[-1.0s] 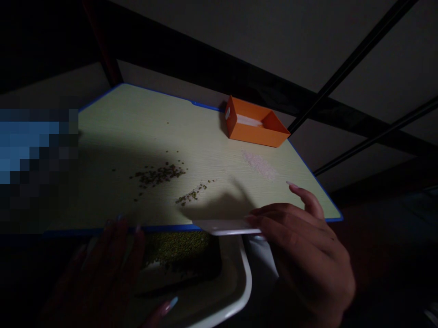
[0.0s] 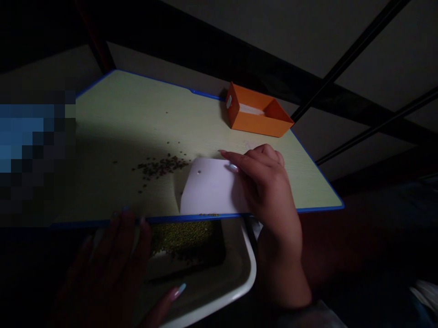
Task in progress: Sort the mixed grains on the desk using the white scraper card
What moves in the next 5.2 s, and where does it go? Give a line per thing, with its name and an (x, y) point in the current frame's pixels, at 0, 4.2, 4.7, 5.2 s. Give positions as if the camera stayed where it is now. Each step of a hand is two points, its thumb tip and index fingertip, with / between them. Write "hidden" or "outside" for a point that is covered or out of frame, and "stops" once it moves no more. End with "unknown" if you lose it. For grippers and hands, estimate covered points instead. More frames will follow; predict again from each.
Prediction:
white scraper card: (216, 187) (238, 191) (243, 184) (243, 181)
right hand: (240, 166)/(218, 154) (262, 209)/(245, 206) (264, 196)/(248, 195) (270, 190)/(255, 189)

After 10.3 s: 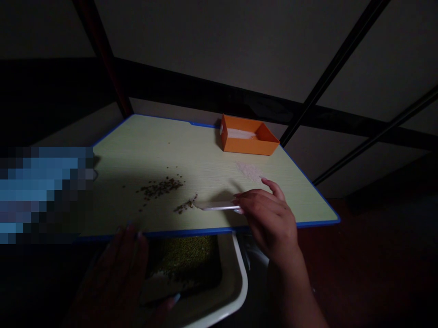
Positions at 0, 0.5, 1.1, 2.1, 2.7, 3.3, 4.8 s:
white scraper card: (222, 207) (223, 210) (226, 210) (220, 220) (219, 225) (225, 220) (219, 203)
right hand: (246, 207)/(234, 213) (250, 210)/(240, 215) (255, 210)/(244, 217) (247, 222)/(236, 225) (247, 227)/(234, 230) (250, 221)/(237, 223) (235, 184)/(223, 182)

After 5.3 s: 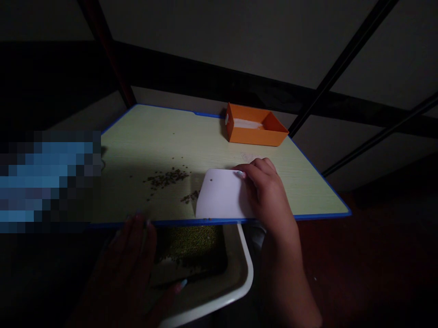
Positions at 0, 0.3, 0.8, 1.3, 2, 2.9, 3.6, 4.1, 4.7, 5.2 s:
white scraper card: (225, 194) (232, 193) (232, 196) (208, 232) (219, 207) (210, 196) (233, 170) (239, 165) (213, 194) (225, 200)
right hand: (245, 174)/(231, 174) (252, 174)/(239, 174) (257, 178)/(249, 188) (242, 259)/(221, 243) (242, 226)/(226, 219) (231, 215)/(219, 206) (240, 181)/(239, 177) (255, 173)/(248, 173) (234, 194)/(228, 201) (247, 203)/(240, 209)

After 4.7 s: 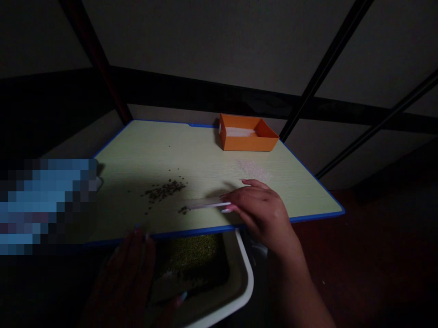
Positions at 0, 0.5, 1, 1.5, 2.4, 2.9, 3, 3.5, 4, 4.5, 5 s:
white scraper card: (209, 204) (221, 209) (237, 208) (238, 209) (244, 208) (239, 210) (239, 209) (238, 204) (237, 201) (237, 204) (237, 210)
small cluster of mixed beans: (185, 209) (189, 210) (192, 210) stops
right hand: (229, 203)/(224, 210) (241, 210)/(236, 217) (257, 211)/(255, 221) (257, 212)/(255, 220) (263, 212)/(263, 221) (259, 213)/(258, 221) (258, 212)/(257, 219) (256, 208)/(254, 215) (255, 204)/(252, 212) (255, 207)/(253, 214) (255, 212)/(256, 222)

